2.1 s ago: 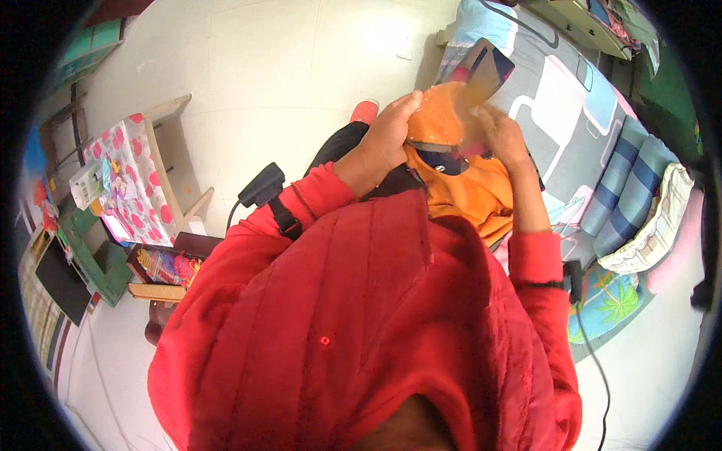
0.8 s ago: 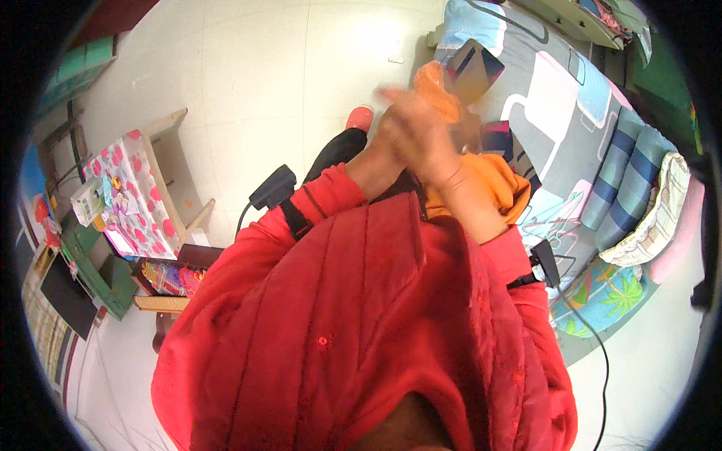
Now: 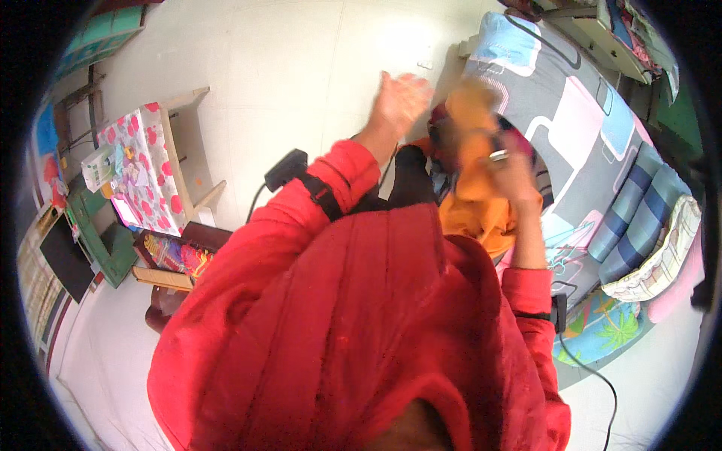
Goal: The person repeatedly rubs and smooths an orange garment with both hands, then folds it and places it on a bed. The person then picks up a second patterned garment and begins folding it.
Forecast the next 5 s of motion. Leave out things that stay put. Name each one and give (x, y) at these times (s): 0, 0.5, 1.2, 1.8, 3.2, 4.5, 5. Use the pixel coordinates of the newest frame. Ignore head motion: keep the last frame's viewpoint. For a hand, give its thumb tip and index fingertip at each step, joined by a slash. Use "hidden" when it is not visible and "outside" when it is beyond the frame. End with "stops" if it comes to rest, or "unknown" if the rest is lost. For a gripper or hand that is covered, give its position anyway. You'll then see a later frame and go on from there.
orange garment with dark patterned lining: (476, 175) (532, 175) (471, 184) (483, 172) (477, 190) (477, 192) (481, 196)
left hand: (385, 76)/(418, 79) (374, 74)/(403, 77) (397, 53)/(425, 59) (469, 113)/(486, 103) (466, 140)/(479, 116) (468, 147)/(478, 125) (470, 155)/(481, 129)
right hand: (496, 169)/(503, 148) (552, 144)/(566, 132) (476, 177)/(475, 155) (477, 180)/(487, 154) (512, 146)/(515, 133) (498, 144)/(494, 138) (500, 141)/(492, 134)

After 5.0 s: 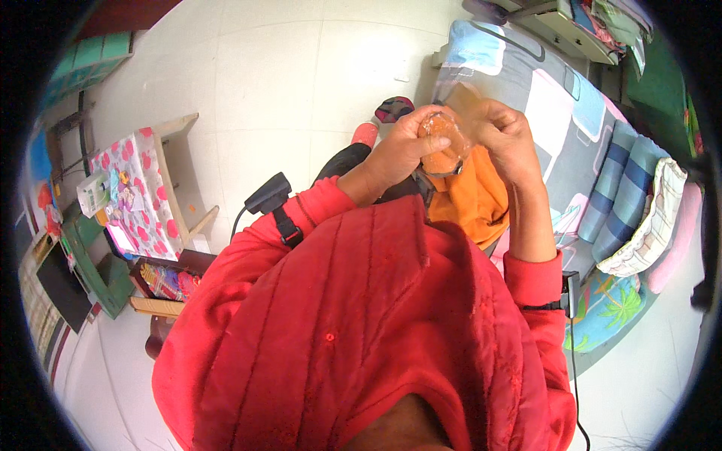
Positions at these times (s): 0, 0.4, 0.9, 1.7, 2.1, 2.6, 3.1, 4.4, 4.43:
orange garment with dark patterned lining: (460, 175) (461, 173) (465, 174) (453, 156) (459, 157) (456, 157) (444, 162) (464, 142) (464, 150)
left hand: (446, 141)/(453, 119) (446, 138)/(451, 115) (451, 137)/(455, 115) (437, 100)/(444, 94) (424, 83)/(435, 93) (432, 90)/(447, 100) (415, 102)/(422, 116) (423, 99)/(422, 97) (421, 109)/(419, 107)
right hand: (469, 124)/(462, 119) (464, 121)/(462, 124) (468, 125)/(471, 125) (455, 118)/(459, 97) (473, 116)/(459, 109) (476, 120)/(459, 109) (452, 118)/(459, 118) (502, 211)/(503, 208) (499, 214)/(500, 212)

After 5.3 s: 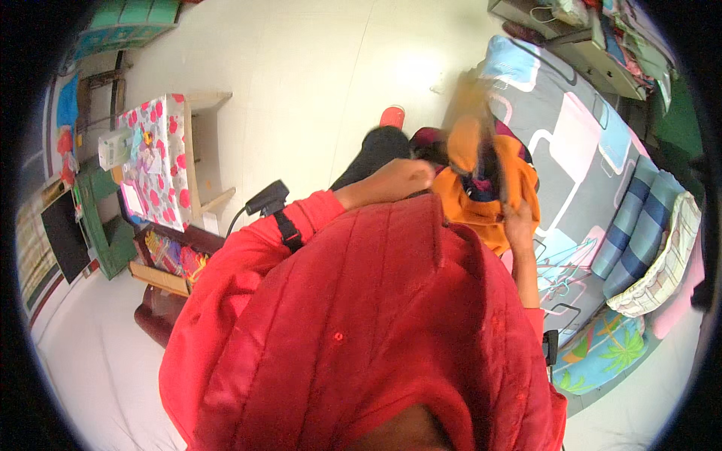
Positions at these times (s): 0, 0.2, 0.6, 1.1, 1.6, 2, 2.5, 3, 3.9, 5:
orange garment with dark patterned lining: (479, 180) (488, 196) (489, 189) (514, 190) (515, 184) (515, 185) (504, 180) (498, 179) (497, 168) (501, 182)
left hand: (435, 179)/(434, 179) (418, 175)/(417, 174) (409, 159)/(411, 157) (479, 169)/(477, 156) (510, 144)/(517, 132) (514, 158)/(523, 141) (492, 152)/(507, 132) (493, 150)/(497, 121) (492, 131)/(493, 129) (500, 143)/(497, 134)
right hand: (510, 201)/(507, 191) (513, 213)/(511, 202) (519, 203)/(519, 183) (562, 193)/(555, 175) (544, 202)/(541, 188) (542, 163)/(545, 155) (533, 146)/(536, 136) (508, 131)/(516, 126) (522, 122)/(524, 110) (512, 138)/(515, 124)

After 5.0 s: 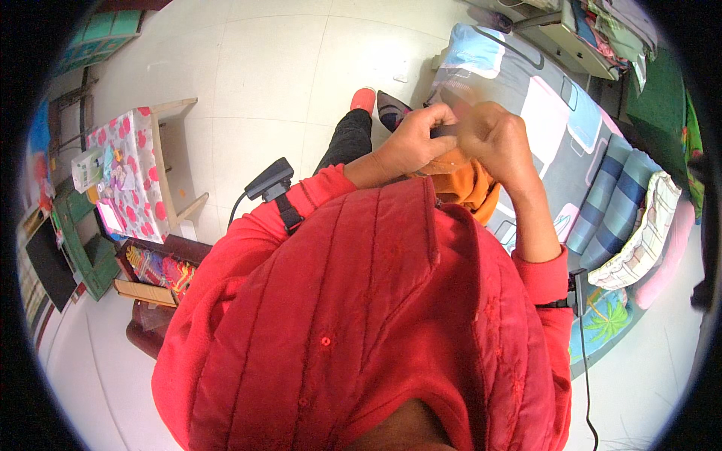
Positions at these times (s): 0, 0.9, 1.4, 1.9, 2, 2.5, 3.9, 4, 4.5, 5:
orange garment with dark patterned lining: (460, 178) (461, 177) (459, 173) (458, 163) (457, 162) (446, 159) (494, 201) (500, 211) (499, 241) (488, 225)
left hand: (458, 140)/(455, 132) (456, 135)/(454, 128) (454, 130)/(454, 126) (449, 123)/(449, 120) (448, 124)/(448, 121) (418, 96)/(426, 89) (500, 164)/(504, 149) (505, 182)/(514, 164) (496, 219)/(503, 213) (466, 188)/(476, 174)
right hand: (470, 134)/(474, 120) (473, 130)/(469, 116) (467, 124)/(467, 112) (485, 96)/(479, 80) (490, 90)/(482, 72) (449, 125)/(453, 104) (506, 194)/(513, 163) (514, 202)/(522, 171) (511, 232)/(522, 199) (510, 219)/(523, 190)

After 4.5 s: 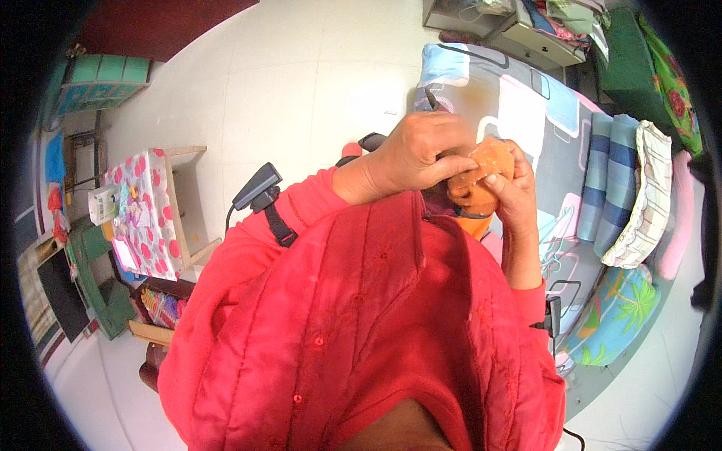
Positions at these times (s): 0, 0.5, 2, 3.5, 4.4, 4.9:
orange garment with dark patterned lining: (476, 186) (460, 174) (453, 162) (443, 139) (446, 139) (434, 143)
left hand: (464, 163)/(466, 152) (427, 140)/(428, 120) (435, 165)/(441, 147) (445, 147)/(452, 136) (416, 88)/(417, 89) (375, 40)/(369, 25)
right hand: (485, 176)/(488, 146) (478, 159)/(484, 136) (476, 141)/(493, 126) (461, 147)/(470, 143) (487, 141)/(476, 123) (480, 143)/(461, 135)

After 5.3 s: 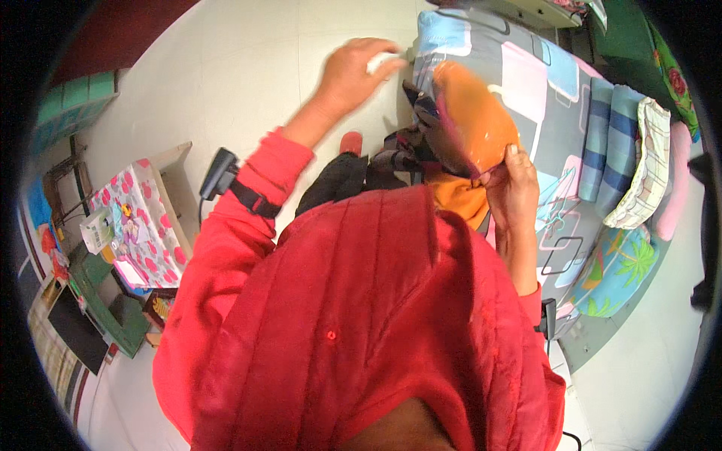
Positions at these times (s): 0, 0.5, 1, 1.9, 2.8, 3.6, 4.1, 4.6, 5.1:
orange garment with dark patterned lining: (465, 141) (482, 154) (472, 153) (477, 154) (475, 159) (461, 148) (466, 140) (459, 139) (466, 150)
left hand: (400, 63)/(395, 50) (468, 154)/(477, 138) (447, 135)/(443, 127) (460, 173)/(465, 146) (432, 131)/(434, 126) (463, 125)/(458, 94) (463, 104)/(461, 70) (438, 59)/(457, 79) (432, 66)/(425, 42)
right hand: (514, 142)/(495, 132) (500, 157)/(496, 131) (507, 155)/(503, 127) (500, 164)/(497, 131) (519, 153)/(509, 124) (458, 168)/(465, 123) (482, 145)/(484, 105) (486, 144)/(474, 103) (489, 161)/(475, 117)

